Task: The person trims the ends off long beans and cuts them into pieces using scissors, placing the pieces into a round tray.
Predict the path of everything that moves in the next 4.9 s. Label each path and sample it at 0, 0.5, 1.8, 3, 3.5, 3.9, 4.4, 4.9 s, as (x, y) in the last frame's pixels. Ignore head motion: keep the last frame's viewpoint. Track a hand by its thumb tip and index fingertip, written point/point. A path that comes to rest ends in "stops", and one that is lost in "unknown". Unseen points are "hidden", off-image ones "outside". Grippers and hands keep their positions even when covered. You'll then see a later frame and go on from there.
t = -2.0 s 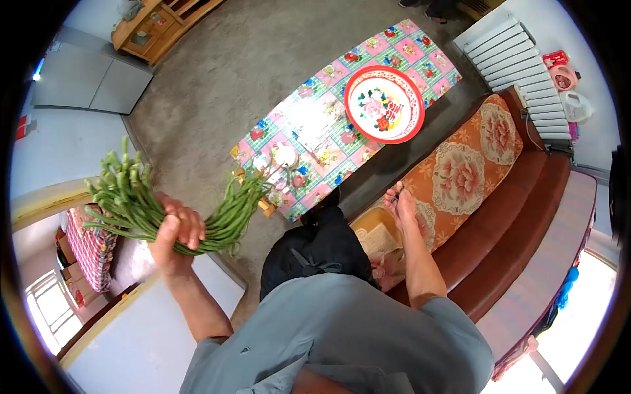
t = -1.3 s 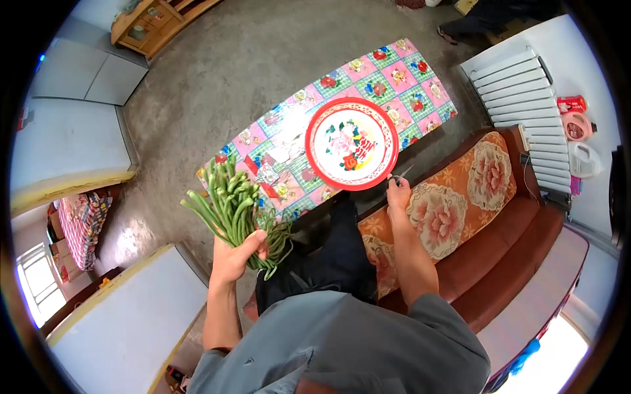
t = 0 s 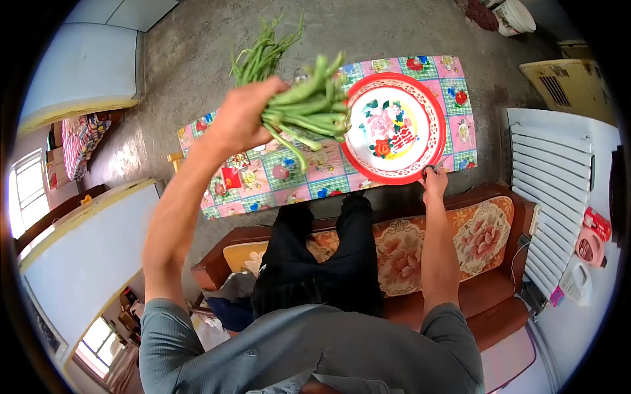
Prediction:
red-rimmed round floral tray: (392, 128) (388, 132) (368, 130) (368, 146) stops
black-handled scissors: (432, 171) (430, 173) (415, 175) (420, 186) (375, 211) (356, 214) (347, 210) (350, 210)
large bunch of long beans: (281, 98) (292, 148) (281, 150) (285, 168) (290, 173) (286, 169) (287, 176) (285, 176)
left hand: (286, 116)/(284, 96) (309, 190)/(314, 180) (302, 186)/(307, 178) (317, 195)/(319, 182) (327, 195)/(328, 182) (322, 186)/(321, 175) (321, 190)/(322, 180) (316, 195)/(318, 187)
right hand: (427, 166)/(429, 165) (426, 170)/(428, 167) (411, 167)/(415, 167) (419, 182)/(419, 177) (366, 217)/(370, 207) (348, 219)/(351, 207) (341, 216)/(344, 203) (342, 218)/(346, 205)

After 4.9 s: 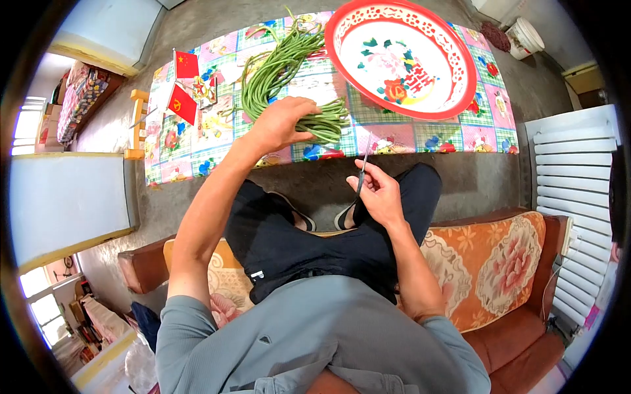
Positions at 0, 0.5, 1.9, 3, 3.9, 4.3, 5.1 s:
black-handled scissors: (364, 167) (402, 127) (363, 156) (356, 135) (366, 136) stops
large bunch of long beans: (268, 81) (267, 79) (271, 77) (270, 82) (283, 73) (263, 79) (281, 71)
small bunch of long beans: hidden hidden hidden hidden (273, 84) (192, 42) (77, 102)
left hand: (311, 131)/(317, 112) (300, 126)/(304, 113) (292, 126)/(293, 110) (291, 127)/(295, 114) (282, 92)/(282, 81) (200, 2)/(194, 26) unknown
right hand: (350, 182)/(357, 162) (385, 133)/(398, 109) (352, 166)/(361, 152) (347, 137)/(351, 124) (273, 141)/(285, 99) (282, 122)/(281, 97) (297, 100)/(303, 79)

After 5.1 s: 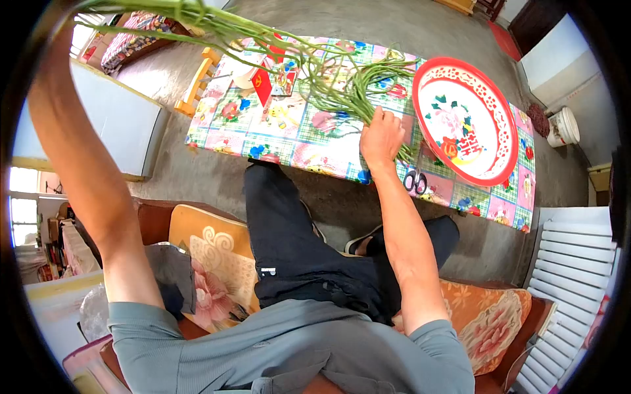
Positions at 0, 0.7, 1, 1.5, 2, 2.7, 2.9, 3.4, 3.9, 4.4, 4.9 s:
black-handled scissors: (416, 178) (416, 178) (416, 178) (416, 178) (416, 178) (416, 178) (416, 178) (416, 178) (416, 178) (419, 178) (429, 190)
small bunch of long beans: (197, 18) (92, 201) (113, 209) (117, 204) (128, 197) (134, 188) (134, 189) (135, 195) (141, 179) (269, 159) (336, 185)
desk stand with two red flags: (275, 76) (275, 76) (275, 76) (275, 76) (276, 76) (267, 74) (265, 75) (260, 73) (265, 73) stops
right hand: (368, 125)/(380, 109) (377, 133)/(386, 115) (358, 150)/(380, 113) (298, 99)/(309, 85) (278, 94)/(285, 79) (270, 96)/(284, 82) (271, 95)/(286, 82) (275, 95)/(293, 74) (366, 170)/(379, 156) (414, 185)/(424, 181) (424, 200)/(436, 191)

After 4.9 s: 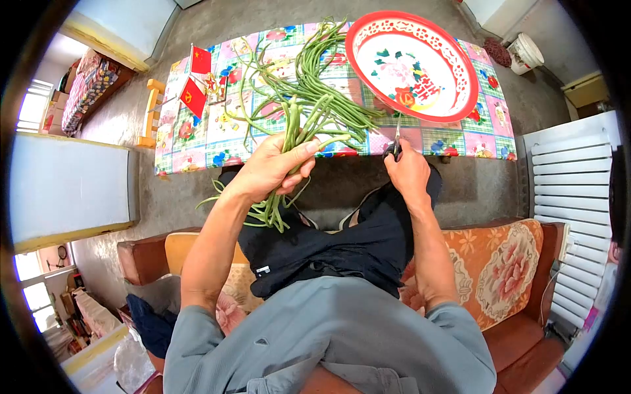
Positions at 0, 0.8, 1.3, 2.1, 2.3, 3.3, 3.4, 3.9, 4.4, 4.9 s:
black-handled scissors: (395, 144) (363, 200) (365, 201) (370, 205) (370, 203) (373, 186) (374, 186) (378, 152) (336, 62) outside
small bunch of long beans: (286, 163) (304, 166) (308, 169) (315, 170) (315, 168) (316, 150) (316, 148) (310, 106) (194, 44) hidden
left hand: (315, 144)/(316, 153) (330, 162)/(337, 157) (335, 164)/(341, 160) (343, 166)/(346, 163) (343, 163)/(347, 162) (342, 146)/(349, 147) (341, 144)/(348, 145) (331, 102)/(339, 107) (212, 27)/(233, 28) unknown
right hand: (392, 155)/(403, 143) (351, 214)/(359, 185) (353, 213)/(360, 186) (361, 219)/(365, 194) (361, 217)/(366, 192) (361, 207)/(367, 176) (363, 206)/(368, 175) (362, 162)/(362, 130) (306, 69)/(291, 34) unknown

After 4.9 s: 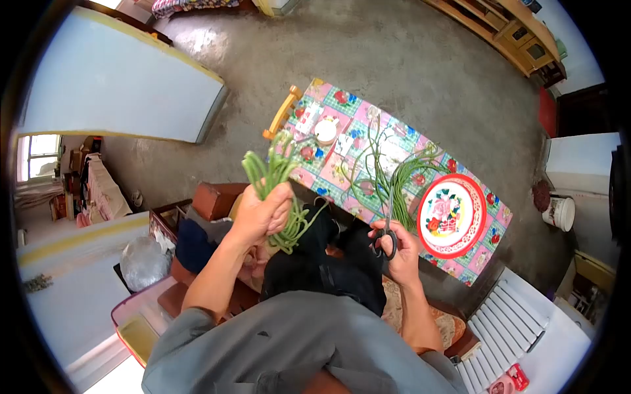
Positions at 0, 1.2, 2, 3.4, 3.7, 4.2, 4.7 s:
black-handled scissors: (386, 236) (287, 113) (259, 71) (389, 60) (391, 50) (420, 64) (423, 51)
small bunch of long beans: (276, 197) (211, 24) (222, 7) outside outside outside (541, 42)
small wooden chair: (282, 112) (284, 115) (267, 74) (394, 59) (404, 64) (429, 71) (425, 80)
left hand: (285, 183)/(284, 198) (213, 16)/(208, 28) (224, 5)/(218, 12) outside outside (515, 3)/outside (546, 52)/(542, 46)
right hand: (381, 235)/(377, 220) (279, 110)/(286, 116) (250, 70)/(258, 74) (382, 54)/(385, 61) (385, 45)/(389, 52) (416, 58)/(418, 65) (420, 46)/(422, 51)

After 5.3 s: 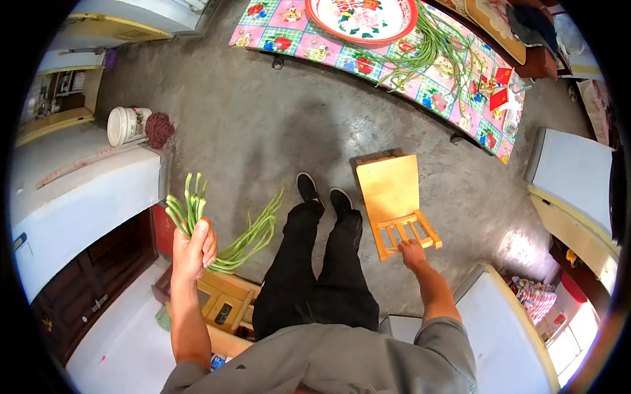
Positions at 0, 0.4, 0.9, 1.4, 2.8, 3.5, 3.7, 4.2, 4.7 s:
black-handled scissors: (401, 228) (402, 229) (403, 229) (425, 187) hidden (425, 136) (413, 91) (406, 78) (387, 51)
small bunch of long beans: (209, 251) (192, 197) (179, 166) (231, 97) (281, 112) (308, 124) stops
small wooden chair: (394, 202) (388, 214) (389, 212) (406, 184) (347, 175) (364, 161) (364, 161) (364, 161) hidden
left hand: (202, 217)/(203, 239) (195, 179)/(191, 200) (180, 138)/(188, 150) (226, 77)/(233, 86) (271, 97)/(278, 101) (302, 99)/(308, 101) (306, 103)/(312, 105) (310, 109)/(316, 111) (308, 109)/(313, 107)
right hand: (404, 250)/(402, 250) (392, 265)/(390, 263) (390, 235)/(398, 229) (421, 191)/(423, 189) (404, 186)/(400, 185) (416, 140)/(419, 134) (406, 96)/(409, 86) (405, 84)/(406, 73) (385, 54)/(385, 42)

